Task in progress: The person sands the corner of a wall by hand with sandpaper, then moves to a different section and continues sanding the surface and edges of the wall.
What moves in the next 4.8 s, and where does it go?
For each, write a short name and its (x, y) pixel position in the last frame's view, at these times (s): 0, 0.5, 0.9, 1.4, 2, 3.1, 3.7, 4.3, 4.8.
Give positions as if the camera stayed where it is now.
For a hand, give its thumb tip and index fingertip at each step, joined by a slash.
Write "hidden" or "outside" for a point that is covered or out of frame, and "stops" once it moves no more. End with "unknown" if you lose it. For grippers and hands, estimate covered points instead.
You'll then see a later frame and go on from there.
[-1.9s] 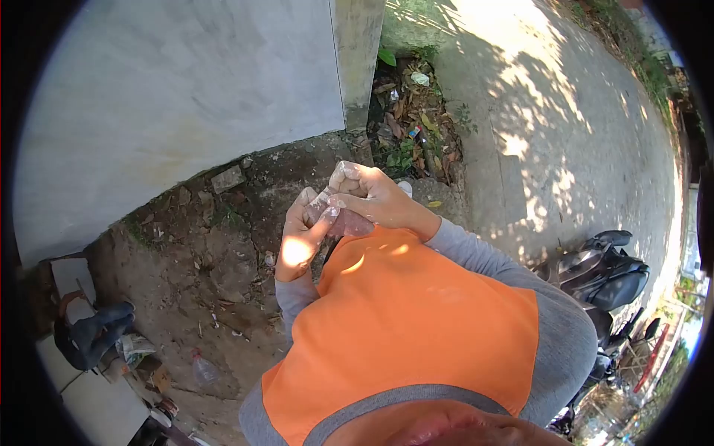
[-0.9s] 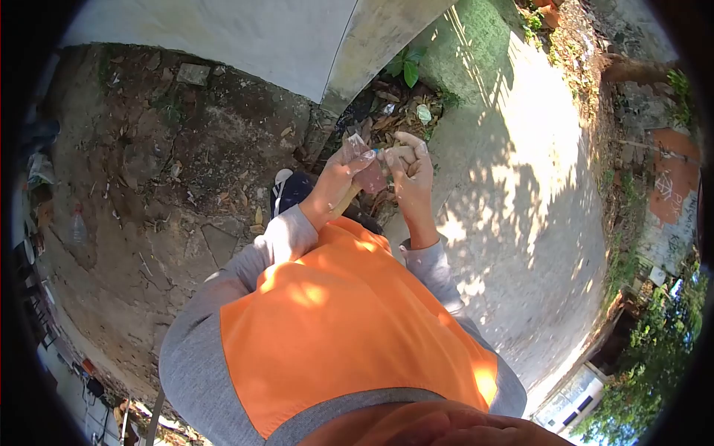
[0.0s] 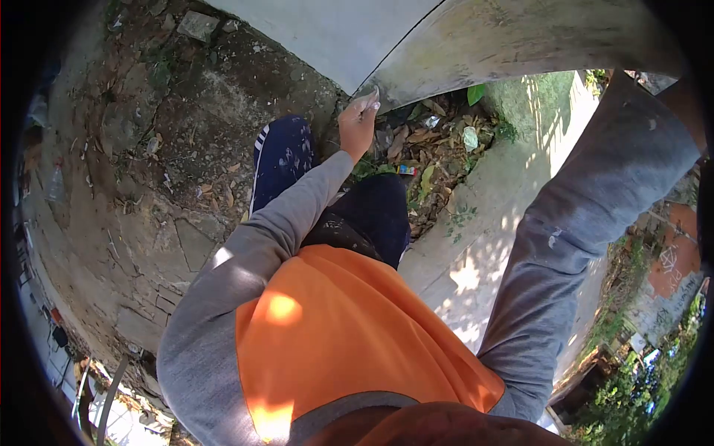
folded brown sandpaper: (371, 100) (372, 100) (383, 97) (383, 107) (396, 93) (391, 89) (387, 83) (424, 84) (444, 71)
left hand: (375, 104)/(374, 95) (374, 95)/(378, 99) (382, 103)/(388, 92) (376, 112)/(387, 110) (390, 101)/(400, 102) (384, 98)/(398, 99) (380, 92)/(393, 92) (413, 88)/(425, 93) (431, 77)/(447, 81)

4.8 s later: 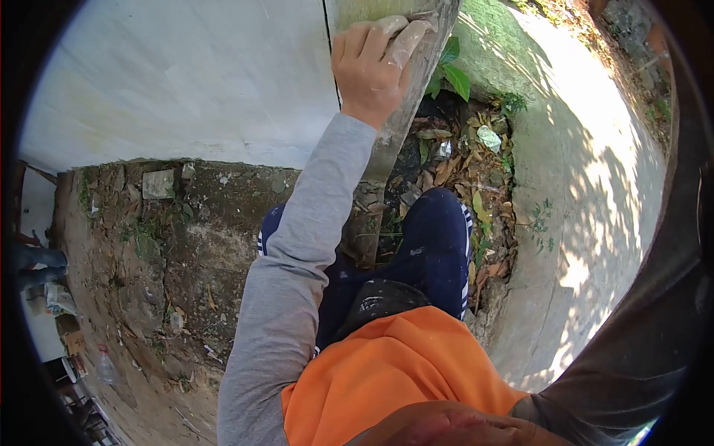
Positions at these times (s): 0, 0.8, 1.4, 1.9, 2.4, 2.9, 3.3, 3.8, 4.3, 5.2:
folded brown sandpaper: (408, 21) (401, 139) (413, 83) (420, 51) outside outside (420, 35) (403, 116) (397, 122) (412, 59)
left hand: (401, 46)/(423, 28) (401, 153)/(415, 142) (412, 104)/(427, 87) (418, 70)/(437, 54) (444, 8)/outside outside (425, 56)/(437, 40) (403, 127)/(417, 118) (397, 137)/(406, 126) (403, 81)/(422, 63)

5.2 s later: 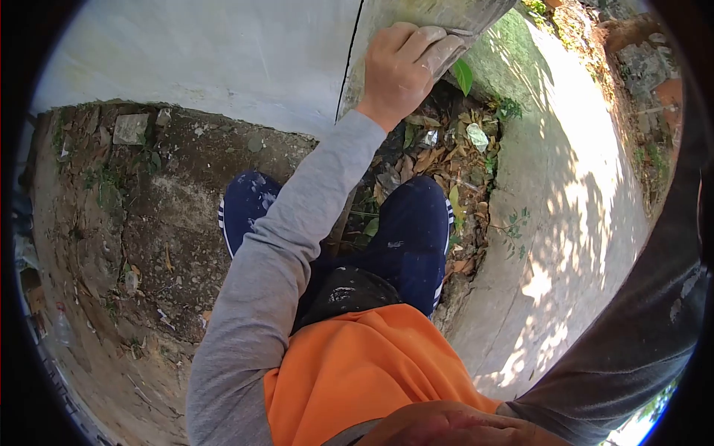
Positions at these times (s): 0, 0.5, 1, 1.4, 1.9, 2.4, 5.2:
folded brown sandpaper: (448, 33) (434, 60) (406, 120) (406, 91) (304, 141) (325, 156) hidden
left hand: (431, 54)/(459, 40) (440, 82)/(459, 68) (402, 132)/(417, 122) (414, 107)/(410, 101) (312, 143)/(308, 141) (305, 136)/(318, 148) (325, 140)/(321, 156)

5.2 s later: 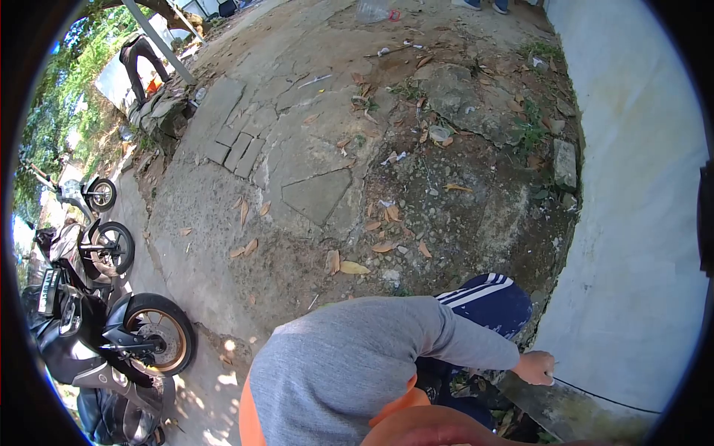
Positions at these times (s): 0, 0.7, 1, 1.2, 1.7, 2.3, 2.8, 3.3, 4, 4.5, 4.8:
left hand: (550, 381)/(537, 376) (526, 384)/(531, 382) (533, 382)/(535, 376) (536, 379)/(537, 373) stops

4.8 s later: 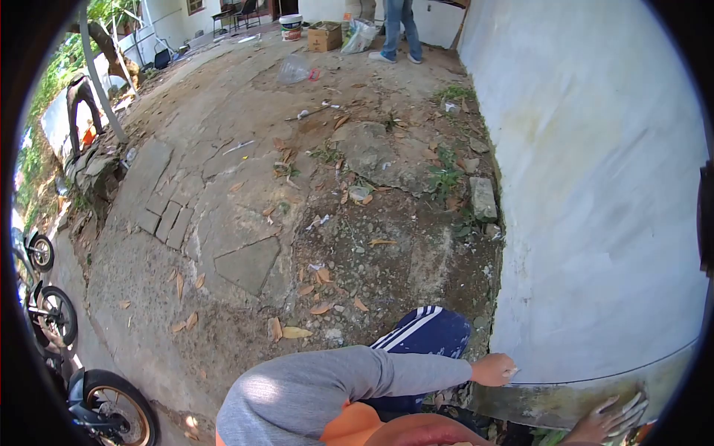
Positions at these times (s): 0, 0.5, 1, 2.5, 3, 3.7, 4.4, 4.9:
right hand: (626, 397)/(640, 396) (625, 416)/(648, 395) (610, 415)/(624, 409) unknown

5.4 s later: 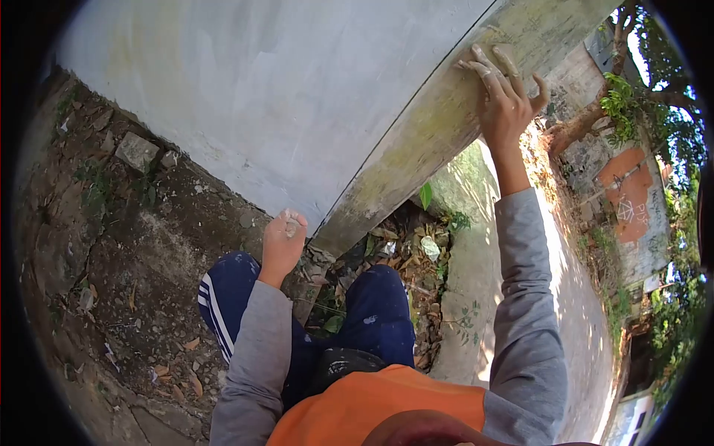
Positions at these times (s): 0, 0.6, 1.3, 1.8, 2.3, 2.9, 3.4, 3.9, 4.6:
folded brown sandpaper: (489, 64) (442, 89) (500, 46) (483, 70) (487, 59) (451, 144) (431, 169) (420, 178) (552, 42)
left hand: (298, 222)/(300, 223) (319, 225)/(319, 223) (331, 213)/(328, 206) (304, 213)/(302, 208) (292, 211)/(290, 210) (281, 208)/(278, 200) (279, 208)/(275, 196) (266, 214)/(270, 212) (267, 213)/(270, 235)
right hand: (468, 85)/(452, 79) (447, 103)/(428, 96) (477, 75)/(460, 67) (462, 100)/(450, 87) (452, 91)/(442, 80) (473, 144)/(462, 134) (445, 168)/(435, 164) (432, 179)/(426, 177) (526, 65)/(519, 55)

